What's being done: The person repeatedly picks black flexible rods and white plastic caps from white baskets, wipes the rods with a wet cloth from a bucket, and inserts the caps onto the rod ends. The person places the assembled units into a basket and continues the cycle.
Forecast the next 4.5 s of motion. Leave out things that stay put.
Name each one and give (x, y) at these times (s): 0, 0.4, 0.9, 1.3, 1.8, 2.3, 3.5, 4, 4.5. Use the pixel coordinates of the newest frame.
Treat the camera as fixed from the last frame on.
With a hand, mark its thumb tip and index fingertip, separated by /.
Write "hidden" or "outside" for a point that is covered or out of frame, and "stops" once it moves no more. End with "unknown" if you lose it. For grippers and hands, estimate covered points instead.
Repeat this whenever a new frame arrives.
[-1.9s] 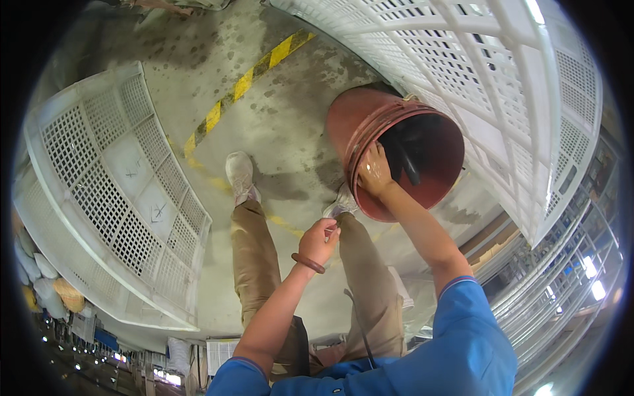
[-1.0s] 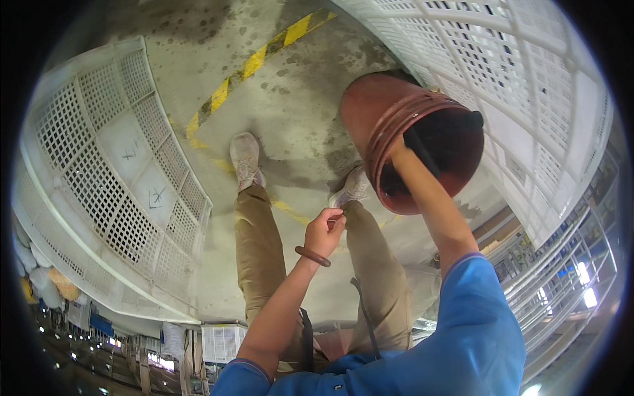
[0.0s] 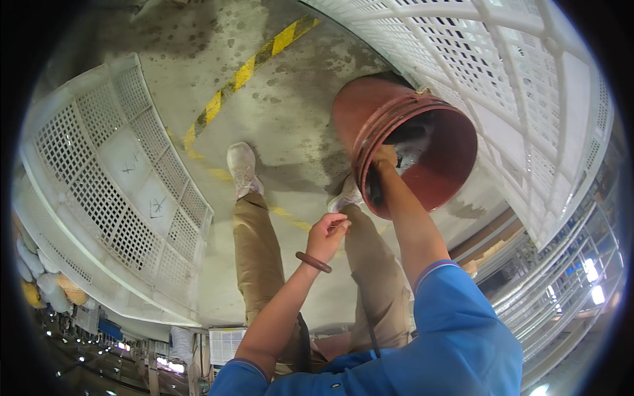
black foam grip sleeve: hidden hidden hidden hidden hidden hidden hidden (428, 194) (456, 217)
left hand: (345, 223)/(345, 218) (338, 220)/(337, 216) (337, 220)/(336, 215) (317, 221)/(317, 217) (330, 217)/(332, 214) (333, 216)/(336, 213) (334, 229)/(336, 224) (276, 248)/(278, 240) (140, 281)/(143, 273)
right hand: (365, 151)/(382, 147) (366, 158)/(372, 154) (380, 127)/(402, 97) (368, 107)/(387, 89) (396, 149)/(426, 146) (366, 135)/(400, 137) (373, 146)/(380, 143) (419, 184)/(421, 186) (450, 223)/(452, 200)

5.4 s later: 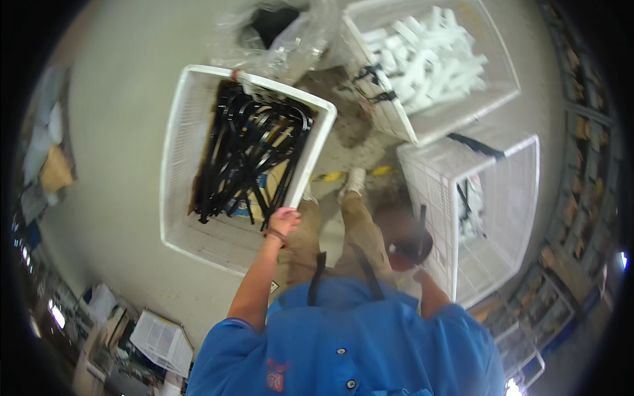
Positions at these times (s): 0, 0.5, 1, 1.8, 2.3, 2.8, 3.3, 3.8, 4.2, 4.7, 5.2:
black foam grip sleeve: (422, 230) hidden hidden hidden hidden hidden hidden hidden hidden hidden (389, 203)
bundle of curved black metal rods: (243, 153) (243, 153) (243, 153) (245, 152) (257, 154) (264, 189) (243, 199) (204, 278) (290, 222) (455, 113) (409, 126)
left hand: (293, 213)/(293, 210) (232, 219)/(234, 218) (244, 159)/(263, 161) (252, 160)/(260, 147) (256, 160)/(263, 145) (254, 198)/(255, 180) (233, 213)/(232, 188) (182, 299)/(176, 269) (224, 240)/(260, 171) (444, 120)/(455, 136) (411, 109)/(405, 117)
right hand: (413, 273)/(416, 265) (324, 128)/(318, 123) (221, 131)/(215, 121) (246, 140)/(240, 125) (252, 139)/(263, 126) (270, 206)/(251, 181) (255, 216)/(228, 197) (236, 296)/(187, 291) (387, 260)/(388, 238) (446, 196)/(472, 166) (409, 138)/(414, 139)

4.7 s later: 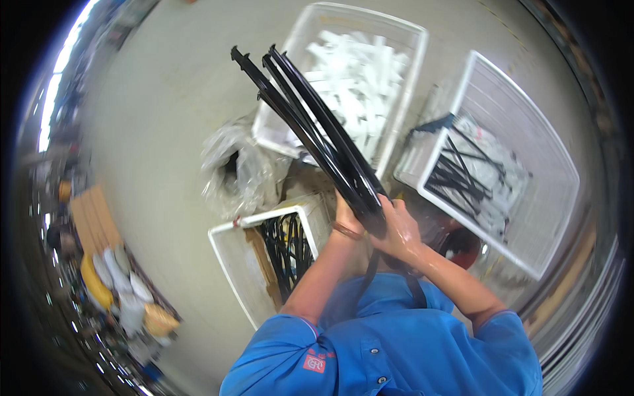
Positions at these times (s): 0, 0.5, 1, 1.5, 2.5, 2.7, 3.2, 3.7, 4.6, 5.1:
black foam grip sleeve: hidden (418, 222) (418, 222) (421, 224) (455, 271) (475, 264) (510, 276) (522, 266) (538, 333) (527, 312)
bundle of curved black metal rods: (342, 163) (363, 176) (379, 181) (388, 202) (400, 189) stops
curved black metal rod: hidden hidden hidden hidden (318, 123) (298, 155) (423, 317) (444, 327) (473, 347) (476, 307)
left hand: (340, 177)/(360, 177) (347, 163)/(352, 169) (350, 182)/(349, 164) (340, 176)/(353, 164) (316, 86)/(302, 99) (296, 93)/(300, 88) (439, 316)/(465, 287) (454, 322)/(474, 294) (477, 344)/(498, 326) (479, 324)/(482, 293)
right hand: (370, 236)/(379, 195) (353, 192)/(369, 180) (388, 230)/(391, 220) (399, 239)/(402, 233) (436, 283)/(440, 277) (464, 274)/(476, 261) (503, 286)/(525, 278) (514, 273)/(533, 262) (532, 326)/(511, 316) (482, 312)/(492, 298)

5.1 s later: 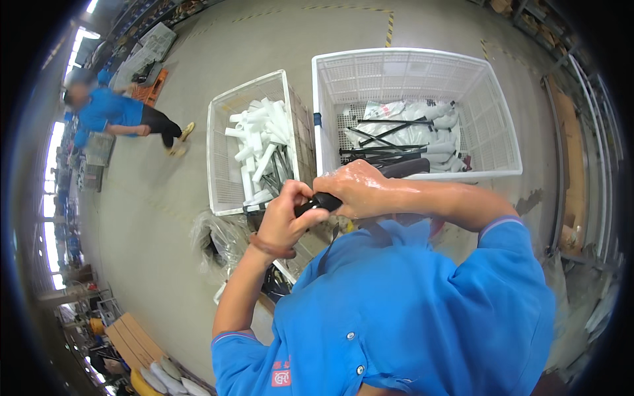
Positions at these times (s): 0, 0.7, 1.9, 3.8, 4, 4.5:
black foam grip sleeve: (381, 176) (373, 118) (323, 132) (367, 198) (364, 196) (304, 196)
curved black metal rod: (309, 206) (303, 191) (307, 191) (321, 220) (318, 219) (283, 237)
left hand: (326, 219)/(308, 194) (324, 246)/(320, 249) (318, 198)/(309, 213) (334, 229)/(329, 224) (329, 226)/(327, 221) (296, 236)/(286, 233)
right hand: (338, 211)/(331, 193) (367, 135)/(369, 120) (317, 159)/(318, 157) (395, 205)/(398, 199) (388, 201)/(390, 195) (519, 105)/(536, 95)

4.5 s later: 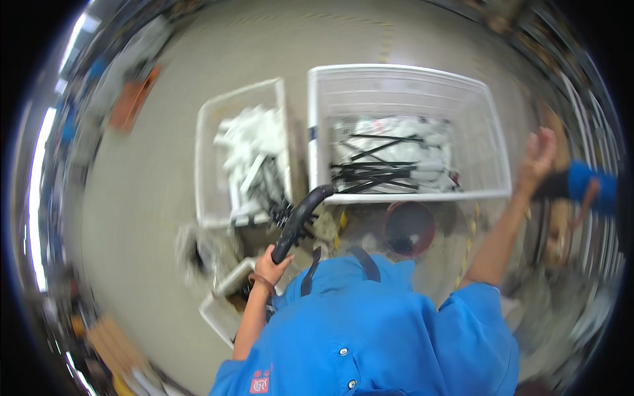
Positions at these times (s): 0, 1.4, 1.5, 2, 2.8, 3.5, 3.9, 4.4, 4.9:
black foam grip sleeve: (299, 216) (286, 299) (291, 300) (248, 279) (226, 208) (271, 183) (285, 209) (262, 242) hidden
curved black metal rod: (277, 257) (342, 342) (345, 342) (307, 336) (240, 275) (270, 243) (297, 241) (294, 244) (297, 259)
white foam tube: hidden (248, 176) (252, 177) (248, 184) (306, 180) (333, 150) (329, 151) (302, 176) (319, 176)
left hand: (292, 257)/(280, 253) (303, 299)/(305, 305) (306, 300)/(307, 306) (269, 285)/(269, 288) (242, 255)/(238, 259) (281, 244)/(275, 245) (302, 245)/(294, 249) (283, 251)/(277, 254) (291, 261)/(287, 258)
right hand: (520, 136)/(537, 127) (255, 184)/(247, 183) (255, 185)/(245, 183) (244, 193)/(238, 188) (277, 183)/(278, 167) (344, 170)/(343, 140) (339, 163)/(330, 143) (295, 169)/(279, 161) (308, 183)/(290, 174)

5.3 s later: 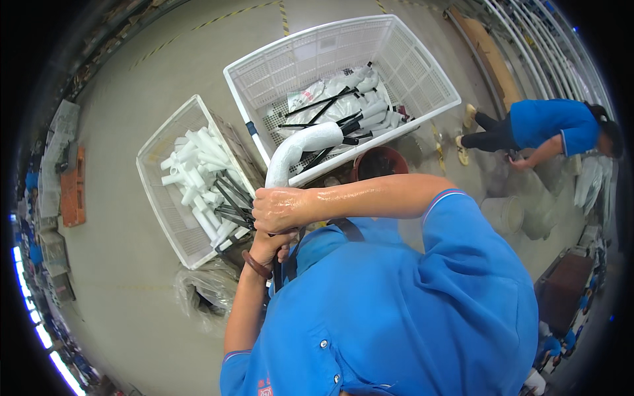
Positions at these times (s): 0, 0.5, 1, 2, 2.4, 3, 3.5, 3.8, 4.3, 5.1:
curved black metal rod: (277, 259) (366, 135) (346, 129) stops
white foam tube: (292, 148) (425, 97) (375, 118) stops
curved black metal rod: hidden hidden hidden (237, 170) (328, 215) (334, 222) (327, 227) (334, 225) (362, 186) (379, 189)
black foam grip sleeve: hidden hidden hidden hidden hidden hidden hidden (386, 168) (437, 156) (449, 149)
left hand: (293, 232)/(293, 228) (245, 213)/(235, 209) (284, 278)/(280, 279) (299, 309)/(297, 309) (340, 219)/(346, 183) (342, 231)/(335, 232) (325, 226)/(317, 235) (336, 225)/(328, 230) (378, 184)/(362, 185) (396, 190)/(378, 187)
right hand: (272, 225)/(270, 220) (394, 93)/(389, 90) (349, 85)/(341, 77) (254, 177)/(256, 171) (399, 191)/(385, 180) (380, 179)/(379, 169) (365, 181)/(365, 174) (383, 174)/(381, 165) (432, 162)/(430, 148) (446, 159)/(444, 144)

